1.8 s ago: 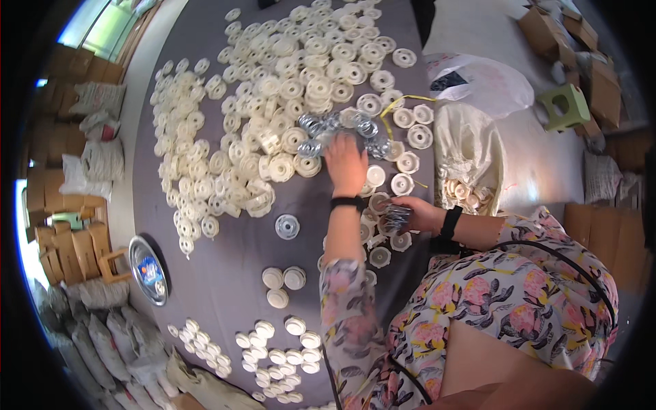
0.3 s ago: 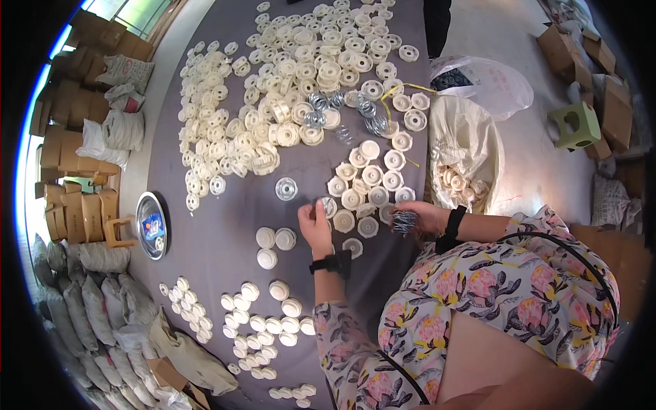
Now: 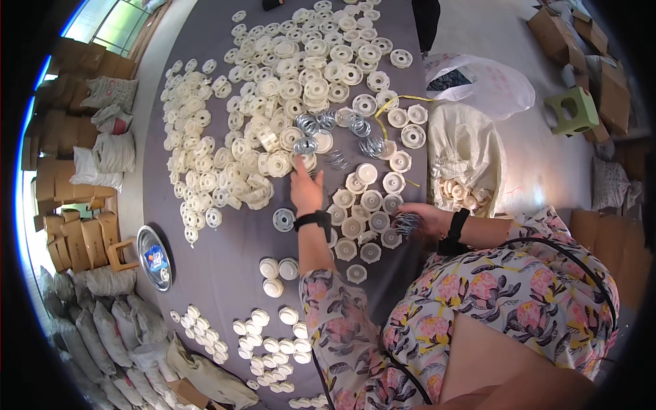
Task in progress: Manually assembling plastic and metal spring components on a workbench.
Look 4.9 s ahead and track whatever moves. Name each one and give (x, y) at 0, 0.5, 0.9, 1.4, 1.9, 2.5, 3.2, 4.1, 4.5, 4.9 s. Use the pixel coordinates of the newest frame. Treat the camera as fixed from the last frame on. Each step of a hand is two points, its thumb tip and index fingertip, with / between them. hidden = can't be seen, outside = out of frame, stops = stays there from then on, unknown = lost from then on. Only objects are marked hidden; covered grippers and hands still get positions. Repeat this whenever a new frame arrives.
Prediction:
bunch of metal springs: (406, 223) (393, 236) (387, 275) (386, 274) (379, 272) (366, 209) hidden (352, 198) (366, 211) (364, 232)
white plastic disc with hole: (306, 161) (330, 272) (352, 303) (353, 305) hidden hidden (358, 313) stops
white plastic disc with hole: hidden hidden hidden hidden hidden (283, 185) (301, 200) (309, 200) stops
white plastic disc with hole: hidden hidden hidden hidden hidden hidden hidden (282, 163) (284, 163) (296, 273)
left hand: (318, 173)/(300, 165) (340, 281)/(334, 281) (369, 316)/(354, 315) (354, 304)/(345, 301) (364, 287)/(359, 283) (289, 188)/(276, 190) (280, 214)/(279, 213) (316, 200)/(305, 196) (293, 169)/(273, 157) (304, 277)/(284, 275)
right hand: (399, 207)/(393, 215) (383, 219)/(379, 229) (372, 269)/(369, 270) (373, 268)/(371, 270) (359, 269)/(357, 270) (347, 208)/(345, 208) (318, 201)/(307, 195) (340, 182)/(339, 192) (359, 198)/(354, 204) (355, 221)/(352, 231)

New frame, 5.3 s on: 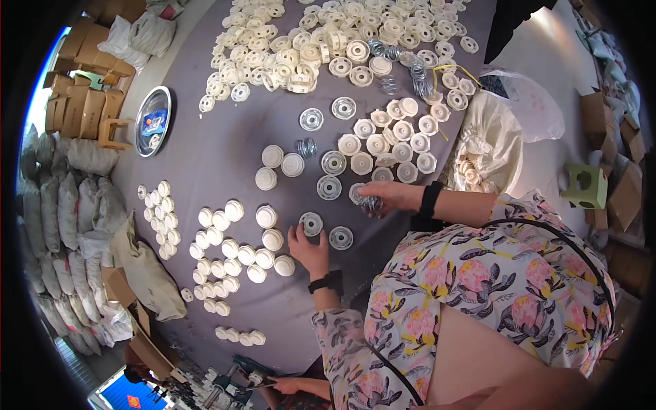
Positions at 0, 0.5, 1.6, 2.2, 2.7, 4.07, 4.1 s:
bunch of metal springs: (370, 203) (347, 232) (379, 183) (400, 91) (392, 82) (394, 91) (393, 91)
left hand: (321, 232)/(302, 222) (346, 242)/(334, 232) (381, 186)/(369, 174) (382, 77)/(388, 82) (392, 89)/(382, 72) (324, 91)/(314, 73) (312, 93)/(301, 75)
right hand: (358, 189)/(358, 201) (333, 219)/(346, 235) (378, 171)/(383, 190) (405, 99)/(404, 87) (398, 81)/(394, 87) (392, 86)/(390, 93) (389, 86)/(388, 93)

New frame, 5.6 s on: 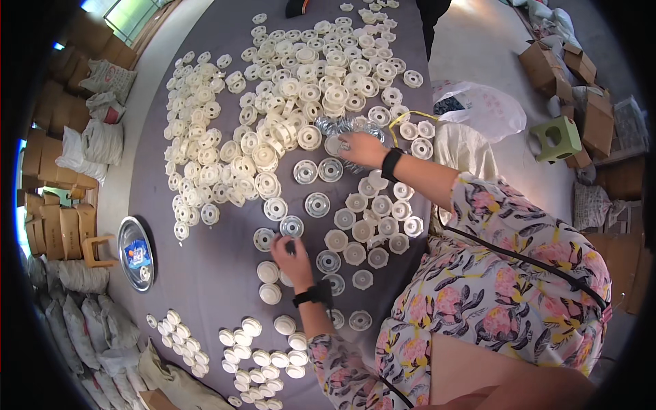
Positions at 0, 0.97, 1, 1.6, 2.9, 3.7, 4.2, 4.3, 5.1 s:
white plastic disc with hole: (275, 209) (275, 209) (275, 209) (275, 209) (275, 209) (288, 218) (283, 215) stops
capped white plastic assembly: (335, 146) (331, 208) (332, 223) (339, 342) hidden hidden hidden hidden (336, 342)
metal coil spring: hidden (370, 178) (373, 184) hidden (331, 207) hidden hidden hidden hidden
left hand: (293, 241)/(286, 240) (333, 211)/(312, 202) (333, 229)/(312, 219) (347, 337)/(328, 338) (332, 261)/(315, 252) (292, 260)/(279, 254) (309, 295)/(300, 292) (317, 288)/(308, 285) (338, 232)/(326, 229)
right hand: (339, 159)/(341, 147) (366, 167)/(359, 174) (365, 176)/(360, 183) (359, 249)/(358, 241) (331, 222)/(328, 205) (295, 225)/(284, 214) (347, 230)/(353, 223) (376, 235)/(383, 228) (379, 232)/(377, 229)

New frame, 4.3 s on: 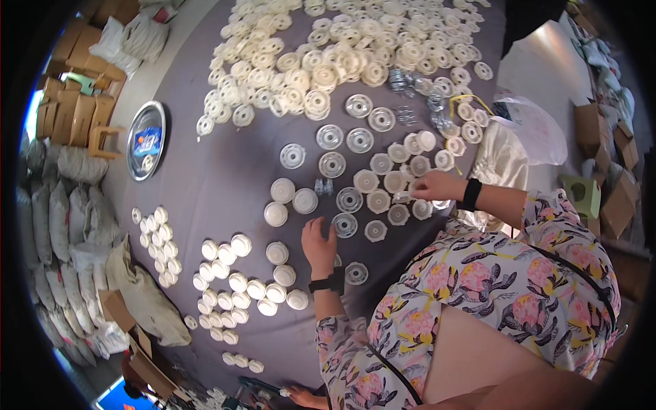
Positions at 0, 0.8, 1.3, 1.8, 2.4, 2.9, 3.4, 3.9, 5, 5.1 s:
white plastic cap: hidden (368, 176) (378, 241) (364, 276) (326, 261) stops
white plastic cap: hidden (415, 205) hidden hidden (393, 278) (392, 262) (378, 284) (355, 273) (363, 267) (363, 267)
white plastic cap: hidden hidden hidden hidden (371, 195) (371, 195) (371, 195) (371, 195) (340, 222) (330, 231)
left hand: (331, 228)/(323, 221) (375, 176)/(365, 169) (385, 247)/(371, 234) (370, 277)/(352, 265) (337, 264)/(315, 259) (359, 267)/(343, 256) (386, 280)/(370, 267) (360, 273)/(346, 265) (334, 229)/(326, 223) (326, 225)/(314, 221)
right hand: (413, 192)/(420, 190) (414, 194)/(411, 192) (376, 215)/(368, 224) (372, 276)/(369, 273) (378, 264)/(381, 264) (385, 239)/(381, 248) (379, 268)/(374, 262) (389, 249)/(385, 246) (399, 223)/(394, 226) (400, 223)/(396, 226)

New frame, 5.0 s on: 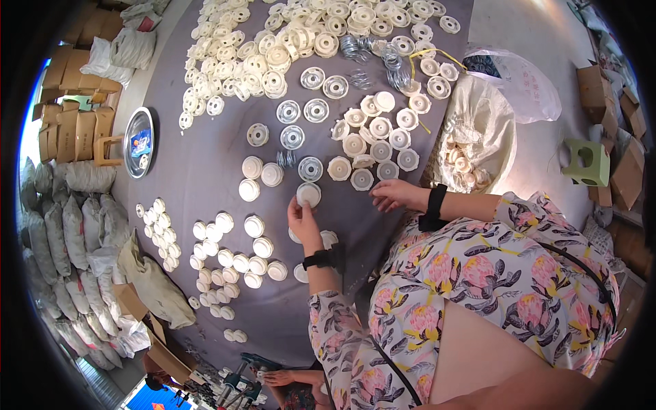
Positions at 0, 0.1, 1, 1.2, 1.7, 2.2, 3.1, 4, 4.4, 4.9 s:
white plastic cap: (309, 194) (299, 204) (310, 196) (318, 190) stops
white plastic cap: (339, 168) (339, 168) (339, 168) (339, 168) (313, 164) (310, 163) hidden (320, 162) stops
white plastic cap: hidden hidden (356, 146) (356, 146) (356, 146) (356, 146) (329, 148) (293, 125) stops
left hand: (307, 201)/(300, 196) (298, 198)/(288, 194) (321, 214)/(307, 199) (326, 204)/(311, 186) (313, 172)/(305, 165) (328, 189)/(316, 169) (324, 161)/(322, 153) (309, 153)/(301, 132) (330, 132)/(329, 123) (340, 140)/(343, 120)
right hand: (374, 192)/(372, 196) (374, 192)/(373, 196) (376, 180)/(376, 186) (376, 179)/(375, 185) (385, 171)/(383, 178) (376, 171)/(375, 178) (377, 171)/(376, 177) (379, 168)/(378, 175) (385, 168)/(382, 175) (385, 168)/(381, 176)

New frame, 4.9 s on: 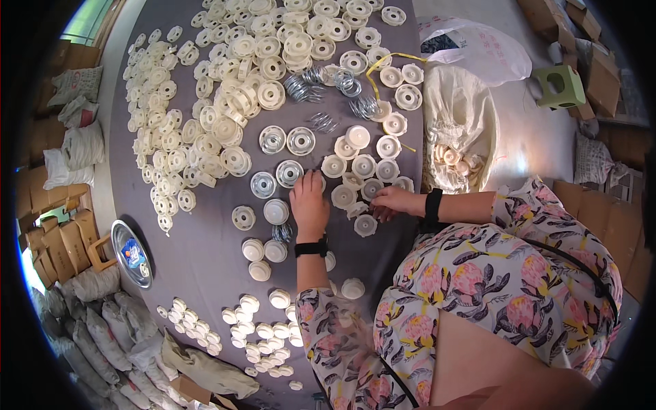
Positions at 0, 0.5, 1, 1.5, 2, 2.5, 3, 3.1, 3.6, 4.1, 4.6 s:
white plastic cap: (314, 182) (285, 178) (289, 174) (287, 173) (287, 178) (287, 178) (287, 178) (287, 178) (287, 178) hidden hidden
white plastic cap: (343, 197) (343, 197) (343, 197) (343, 197) (343, 197) (256, 191) (265, 182) stops
white plastic cap: (358, 137) (358, 137) (358, 137) (358, 137) (358, 137) (358, 137) (358, 137) (358, 137) (332, 148) (308, 140) (321, 161)
left hand: (321, 193)/(317, 174) (285, 175)/(277, 166) (296, 180)/(280, 168) (287, 178)/(273, 173) (323, 180)/(320, 164) (248, 200)/(243, 195) (278, 200)/(270, 185) (294, 192)/(285, 180) (329, 161)/(325, 156) (291, 150)/(283, 145) (314, 177)/(305, 156)

